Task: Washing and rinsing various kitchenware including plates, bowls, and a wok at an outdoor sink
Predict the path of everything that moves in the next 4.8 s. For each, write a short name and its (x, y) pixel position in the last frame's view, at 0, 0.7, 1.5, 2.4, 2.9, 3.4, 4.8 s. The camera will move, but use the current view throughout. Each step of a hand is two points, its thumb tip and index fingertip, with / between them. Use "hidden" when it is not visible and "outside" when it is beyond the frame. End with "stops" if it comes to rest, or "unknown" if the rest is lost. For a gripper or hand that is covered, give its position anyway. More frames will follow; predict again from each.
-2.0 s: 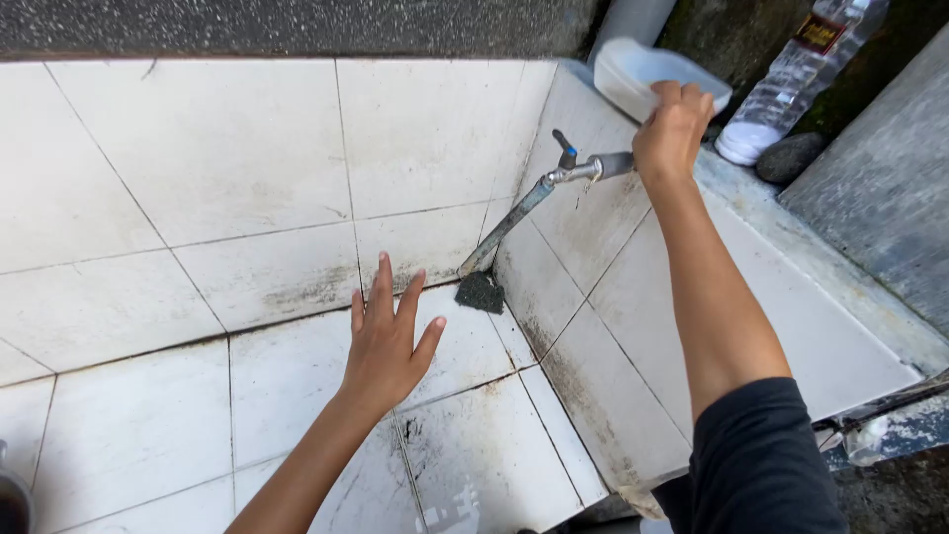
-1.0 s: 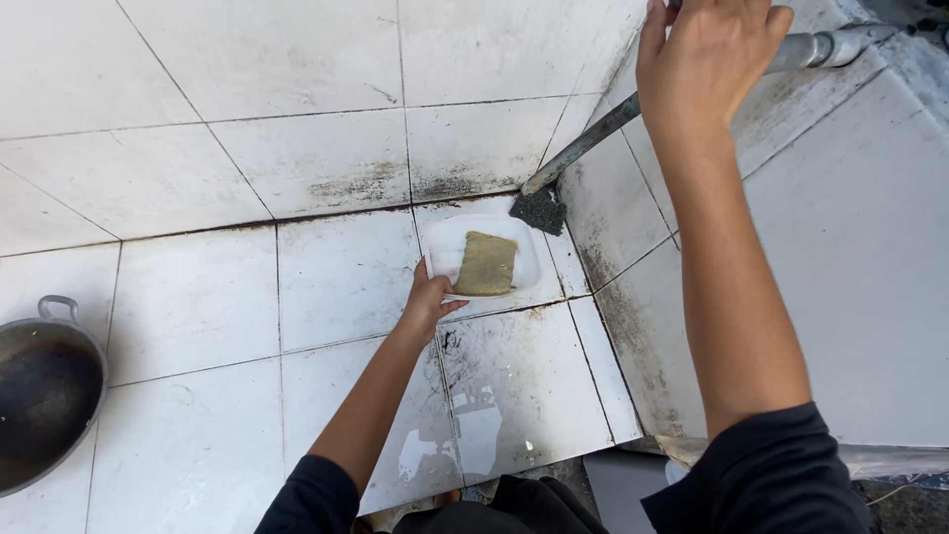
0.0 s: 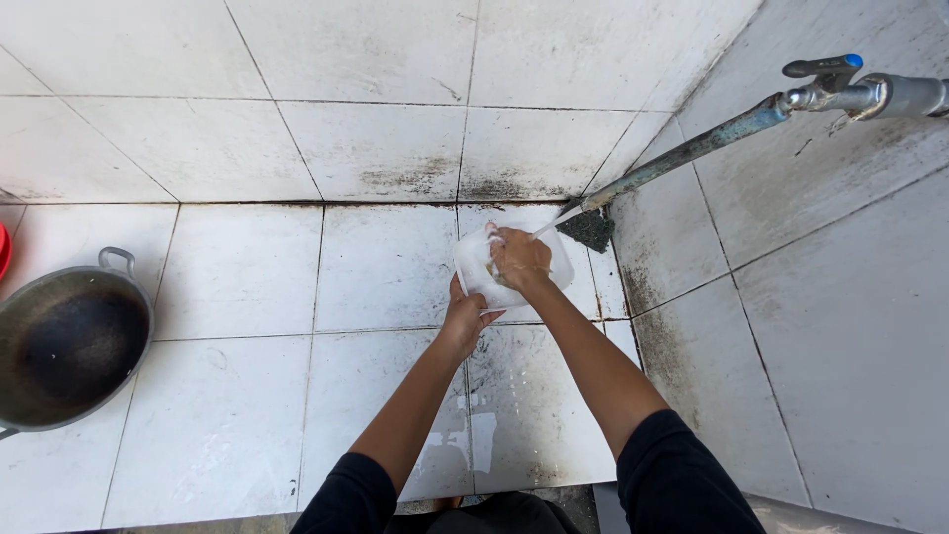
clear plastic soap tub: (510, 267) (459, 253) (500, 269) (468, 257) (483, 277) (478, 276) (475, 291)
yellow-green sponge: (507, 267) (520, 246) (513, 252) (480, 252) (474, 275) (472, 277) (472, 294)
black and blue tap handle: (823, 67) (823, 67) (823, 67) (823, 67) (838, 75) hidden (848, 44)
left hand: (485, 305)/(462, 272) (429, 275)/(409, 223) (468, 292)/(455, 269) (430, 266)/(408, 246) (461, 296)/(437, 276) (455, 309)/(434, 281) (456, 316)/(435, 295)
right hand: (487, 244)/(490, 254) (506, 230)/(521, 216) (492, 236)/(502, 234) (492, 247)/(517, 232) (824, 68)/outside (799, 76)/(812, 31) (840, 20)/(850, 73)

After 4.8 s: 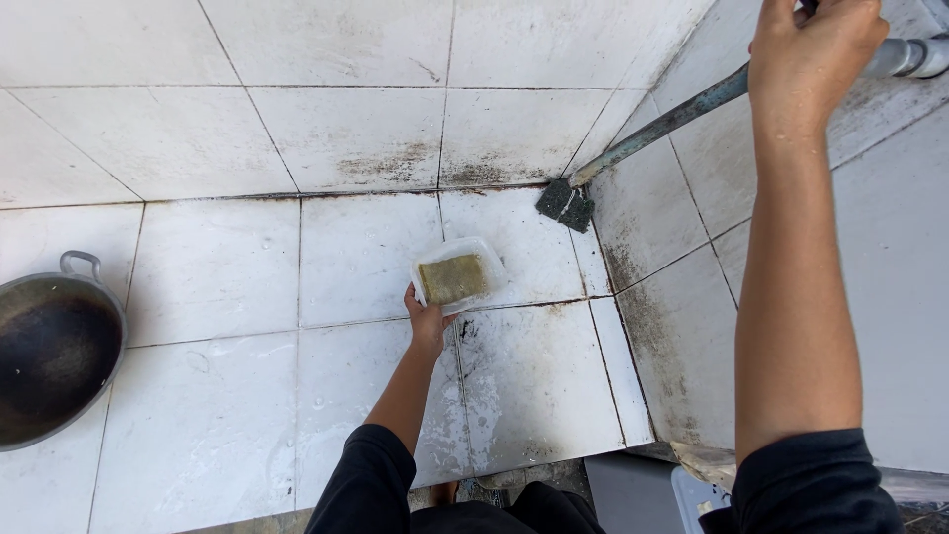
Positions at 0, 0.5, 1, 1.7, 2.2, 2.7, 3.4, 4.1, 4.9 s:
clear plastic soap tub: (457, 276) (466, 292) (457, 314) stops
yellow-green sponge: (454, 279) (466, 291) (460, 313) stops
plastic bottle of white detergent: hidden hidden hidden (611, 286) (512, 373) (539, 327) (534, 317) (531, 323) (534, 374)
black bottle cap: hidden hidden hidden (609, 252) hidden hidden hidden hidden (533, 288)
left hand: (439, 302)/(417, 283) (449, 316)/(425, 299) (428, 326)/(408, 319) (616, 300)/(634, 211) (469, 317)/(455, 312) (418, 340)/(425, 375) (407, 356)/(413, 385) (426, 331)/(425, 341) (536, 304)/(557, 271)
right hand: outside/(807, 37) outside unknown

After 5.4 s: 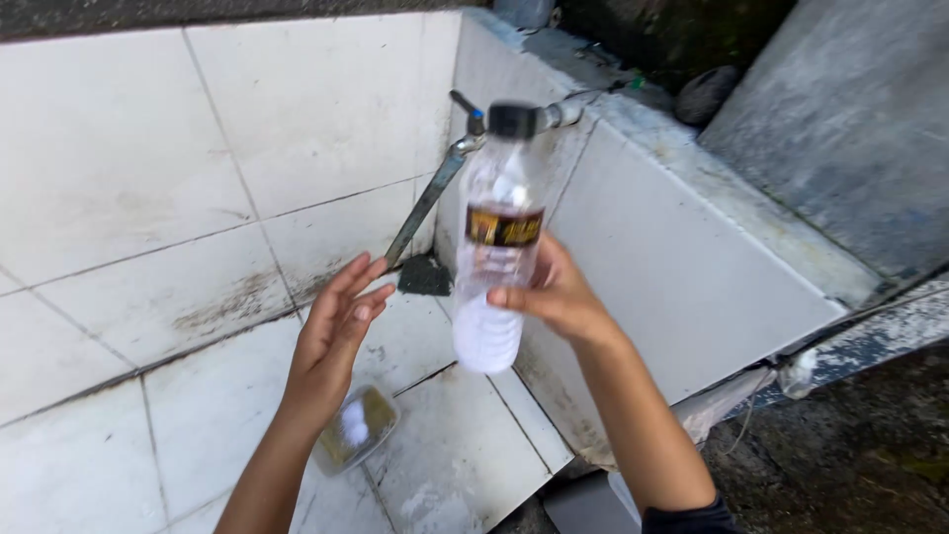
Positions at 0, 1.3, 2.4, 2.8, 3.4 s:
dark metal wok: outside outside outside (114, 457) (190, 413)
left hand: (367, 310)/(367, 259) (173, 505)/(194, 481) outside outside outside
right hand: (488, 307)/(487, 235) (164, 462)/(115, 414) outside (187, 503)/(146, 504) (239, 467)/(209, 459)

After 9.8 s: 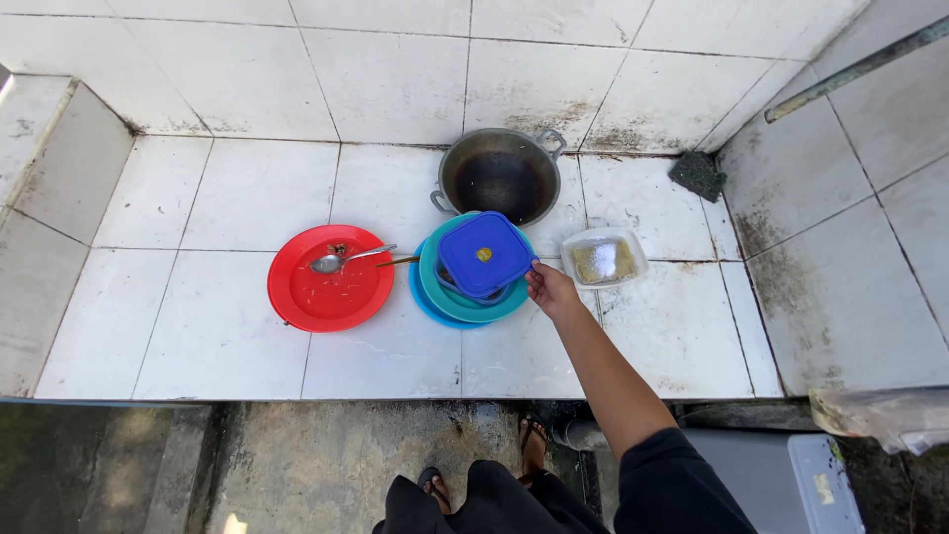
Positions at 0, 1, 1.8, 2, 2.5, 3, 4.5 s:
dark blue square lid: (485, 254) (698, 262) stops
pink round lid: hidden (505, 254) (461, 347) (484, 350) (501, 352) stops
small round translucent container: hidden (499, 271) (484, 258) (487, 260) (618, 205) stops
square translucent purple container: (474, 283) (474, 283) (474, 283) (474, 283) (474, 283) (474, 283) (349, 332)
brown food scraps: hidden hidden hidden hidden (466, 281) (466, 281) (374, 366)
right hand: (534, 259)/(533, 265) (659, 317)/(656, 323) (508, 253)/(521, 261) (513, 254)/(522, 260) (629, 224)/(627, 233) (584, 224)/(584, 239) (391, 356)/(368, 356)

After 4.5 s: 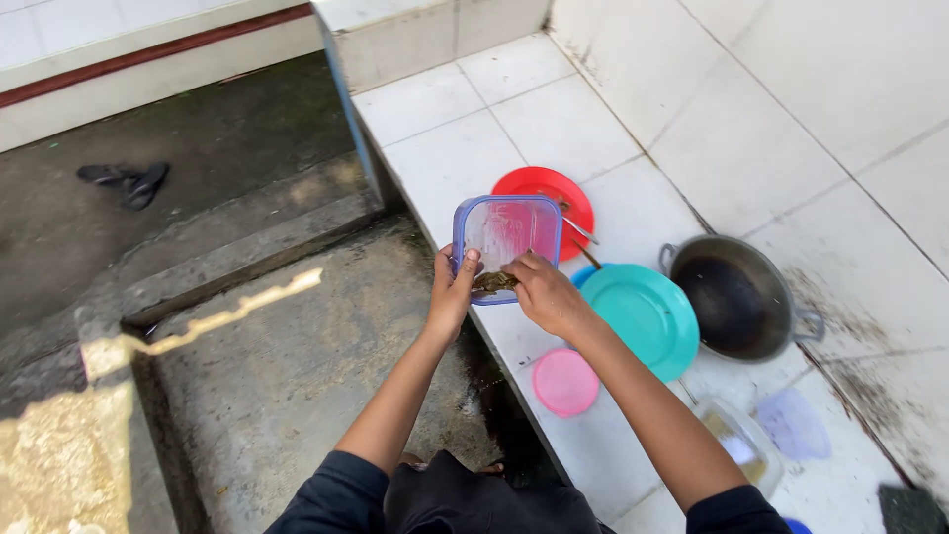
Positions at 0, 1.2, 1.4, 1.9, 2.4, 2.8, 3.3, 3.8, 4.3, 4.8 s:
square translucent purple container: (507, 246) outside outside outside outside outside outside outside outside outside
brown food scraps: (494, 280) hidden hidden hidden outside outside hidden hidden hidden hidden
left hand: (471, 250)/(464, 248) outside outside outside outside outside outside outside outside outside
right hand: (516, 282)/(504, 266) outside outside outside outside outside outside outside outside outside

